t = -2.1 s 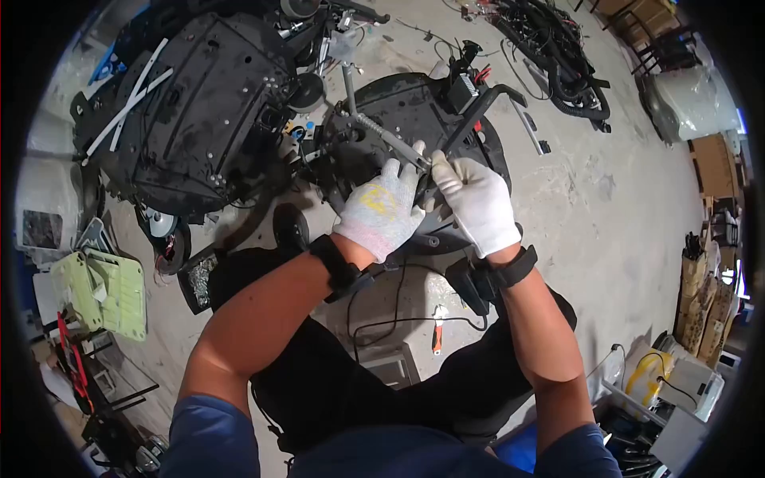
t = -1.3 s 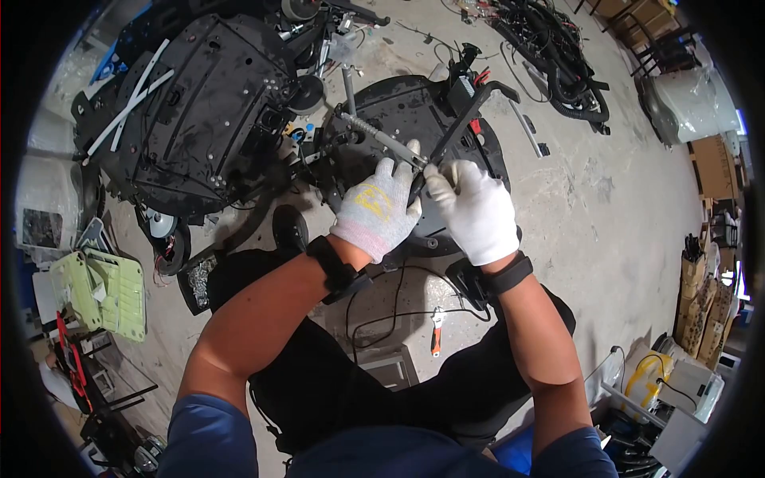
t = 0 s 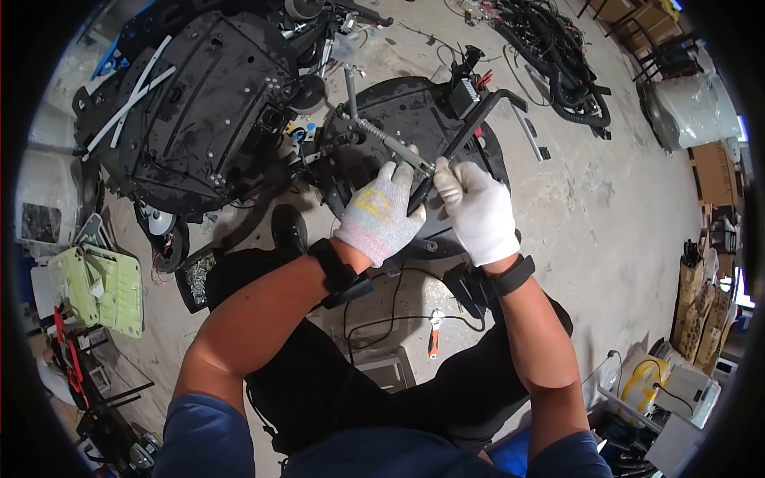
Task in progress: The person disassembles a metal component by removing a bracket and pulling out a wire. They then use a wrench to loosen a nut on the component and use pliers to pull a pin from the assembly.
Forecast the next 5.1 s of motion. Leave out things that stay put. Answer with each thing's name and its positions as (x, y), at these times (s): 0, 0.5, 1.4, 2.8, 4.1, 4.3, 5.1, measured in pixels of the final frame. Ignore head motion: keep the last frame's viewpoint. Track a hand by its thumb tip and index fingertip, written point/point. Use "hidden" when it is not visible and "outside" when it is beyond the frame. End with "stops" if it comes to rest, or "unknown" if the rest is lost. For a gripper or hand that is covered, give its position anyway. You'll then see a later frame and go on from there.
left hand: (420, 210)/(408, 155) (419, 209)/(407, 167) (417, 205)/(409, 154) (418, 203)/(411, 146) (418, 169)/(429, 162) (420, 167)/(434, 161) (416, 164)/(429, 157)
right hand: (438, 168)/(446, 195) (440, 172)/(450, 192) (441, 163)/(448, 190) (444, 168)/(447, 188) (448, 157)/(436, 189) stops

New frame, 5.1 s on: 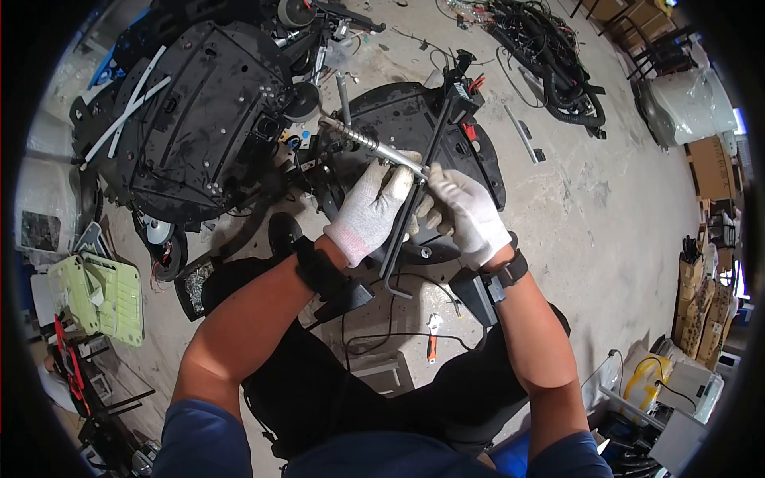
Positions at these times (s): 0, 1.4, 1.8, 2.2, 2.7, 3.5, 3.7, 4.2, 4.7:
black metal bracket with spring rod: (421, 178) (424, 180) (420, 176) (422, 178) (420, 179) (436, 198) (432, 200) (409, 209) (387, 198)
left hand: (405, 172)/(419, 164) (409, 173)/(423, 166) (403, 168)/(414, 161) (395, 163)/(415, 157) (398, 165)/(414, 160) (408, 177)/(429, 185) (403, 180)/(424, 186) (389, 188)/(404, 207) (394, 176)/(421, 204)
right hand: (440, 164)/(427, 192) (434, 173)/(422, 191) (438, 169)/(417, 177) (434, 194)/(420, 175) (438, 203)/(447, 157) (452, 160)/(450, 188) (442, 160)/(450, 195) (402, 175)/(426, 207) (414, 200)/(420, 222)

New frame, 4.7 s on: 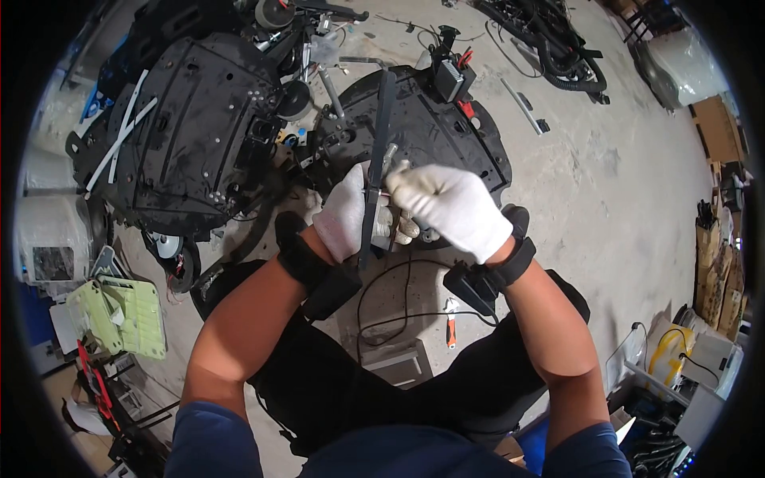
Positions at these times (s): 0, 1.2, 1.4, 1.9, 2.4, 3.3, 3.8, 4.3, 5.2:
black metal bracket with spring rod: (374, 185) (375, 185) (338, 178) (401, 187) (398, 182) (356, 185) (305, 180) (82, 310) (119, 367)
L-shaped hex key: (393, 227) (399, 237) (422, 200) (421, 182) (420, 174) (402, 151) (336, 130) hidden hidden
left hand: (380, 162)/(411, 188) (375, 167)/(386, 185) (352, 147)/(363, 166) (397, 172)/(413, 191) (379, 154)/(406, 184) (368, 154)/(388, 176) (311, 147)/(328, 170) (63, 283)/(71, 290) (106, 354)/(109, 355)
right hand: (396, 185)/(409, 207) (396, 204)/(419, 205) (435, 160)/(438, 172) (417, 157)/(414, 170) (418, 154)/(415, 146) (404, 181)/(414, 192) (443, 168)/(412, 176) (191, 231)/(189, 245) (99, 289)/(115, 288)

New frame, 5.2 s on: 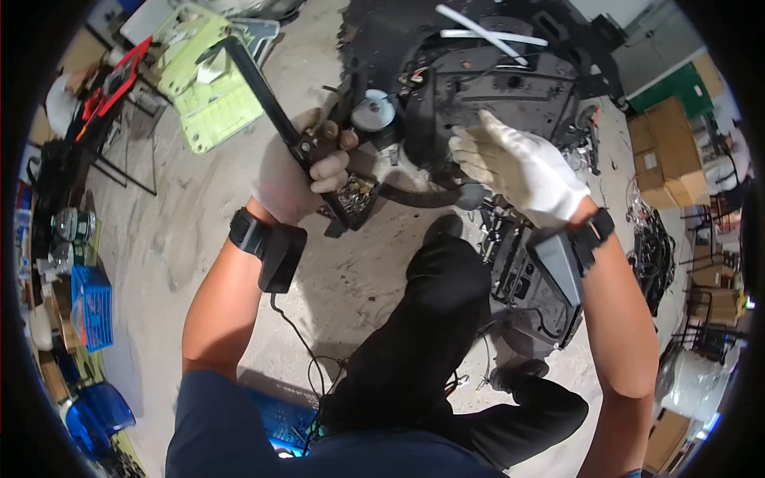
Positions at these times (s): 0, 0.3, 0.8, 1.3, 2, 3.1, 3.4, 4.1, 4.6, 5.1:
black metal bracket with spring rod: (306, 149) (566, 190) (606, 334) (585, 321) (596, 315) (596, 311) (594, 311) (592, 321) (586, 321) (588, 301)
L-shaped hex key: hidden (621, 187) (613, 353) (594, 326) (604, 334) (602, 332) (602, 330) (594, 338) (618, 329) (603, 321)
left hand: (308, 111)/(329, 126) (592, 165)/(600, 211) (610, 338)/(607, 356) (589, 321)/(589, 336) (605, 305)/(603, 322) (605, 302)/(603, 319) (603, 300)/(600, 315) (599, 317)/(592, 331) (586, 314)/(585, 327) (596, 290)/(592, 301)
right hand: (491, 123)/(463, 133) (655, 228)/(661, 192) (614, 353)/(626, 334) (625, 343)/(617, 340) (607, 341)/(598, 340) (605, 339)/(594, 336) (604, 337)/(595, 335) (597, 339)/(601, 333) (613, 333)/(615, 324) (589, 345)/(599, 328)

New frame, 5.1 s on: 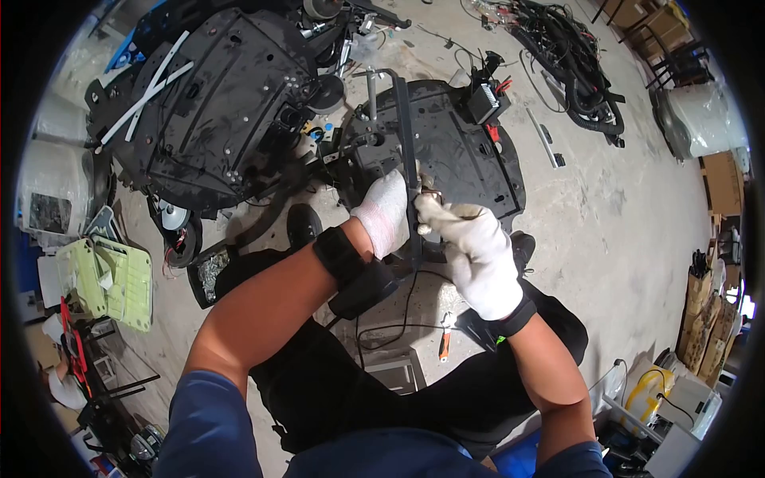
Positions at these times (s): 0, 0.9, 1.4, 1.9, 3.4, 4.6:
black metal bracket with spring rod: (411, 185) (437, 208) (414, 190) (414, 187) (428, 202) (424, 202)
L-shaped hex key: (436, 198) (466, 212) (443, 216) (445, 199) (468, 187) (463, 193)
left hand: (410, 160)/(419, 179) (435, 192)/(446, 214) (409, 166)/(419, 181) (417, 163)/(430, 186) (425, 183)/(437, 208) (429, 182)/(438, 206)
right hand: (451, 245)/(428, 219) (475, 182)/(473, 162) (455, 241)/(436, 231) (466, 229)/(450, 208) (472, 199)/(453, 178) (463, 206)/(448, 192)

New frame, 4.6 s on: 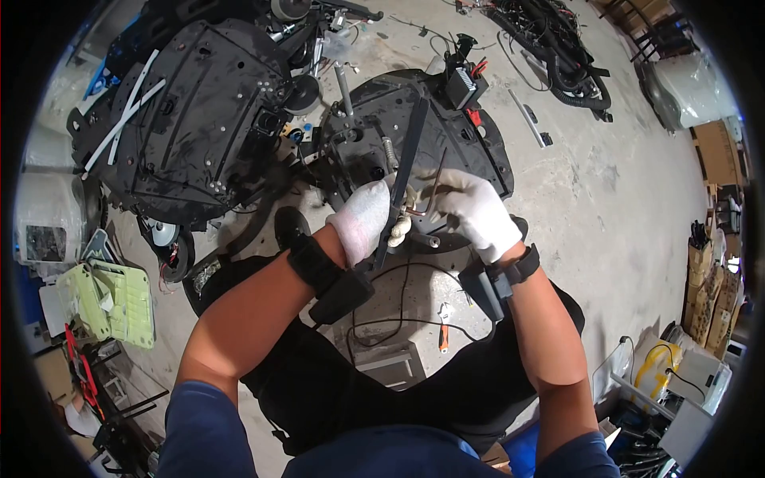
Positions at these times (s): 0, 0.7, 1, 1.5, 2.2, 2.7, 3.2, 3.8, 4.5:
black metal bracket with spring rod: (397, 195) (392, 192) (396, 194) (400, 190) (399, 195) (392, 185) (380, 177) (372, 167) (376, 180)
L-shaped hex key: (436, 182) (413, 203) (435, 181) (415, 212) (442, 178) (428, 192) (411, 209) (423, 214) (424, 219)
left hand: (400, 174)/(412, 198) (390, 162)/(404, 188) (398, 164)/(411, 192) (389, 167)/(405, 185) (396, 174)/(410, 198) (384, 170)/(395, 185) (377, 150)/(393, 167) (371, 154)/(387, 164) (375, 155)/(391, 169)
right hand: (436, 196)/(421, 183) (422, 253)/(407, 248) (438, 208)/(424, 195) (418, 245)/(412, 241) (446, 194)/(422, 165) (419, 242)/(414, 236) (424, 239)/(394, 229) (502, 308)/(492, 293) (547, 385)/(553, 379)

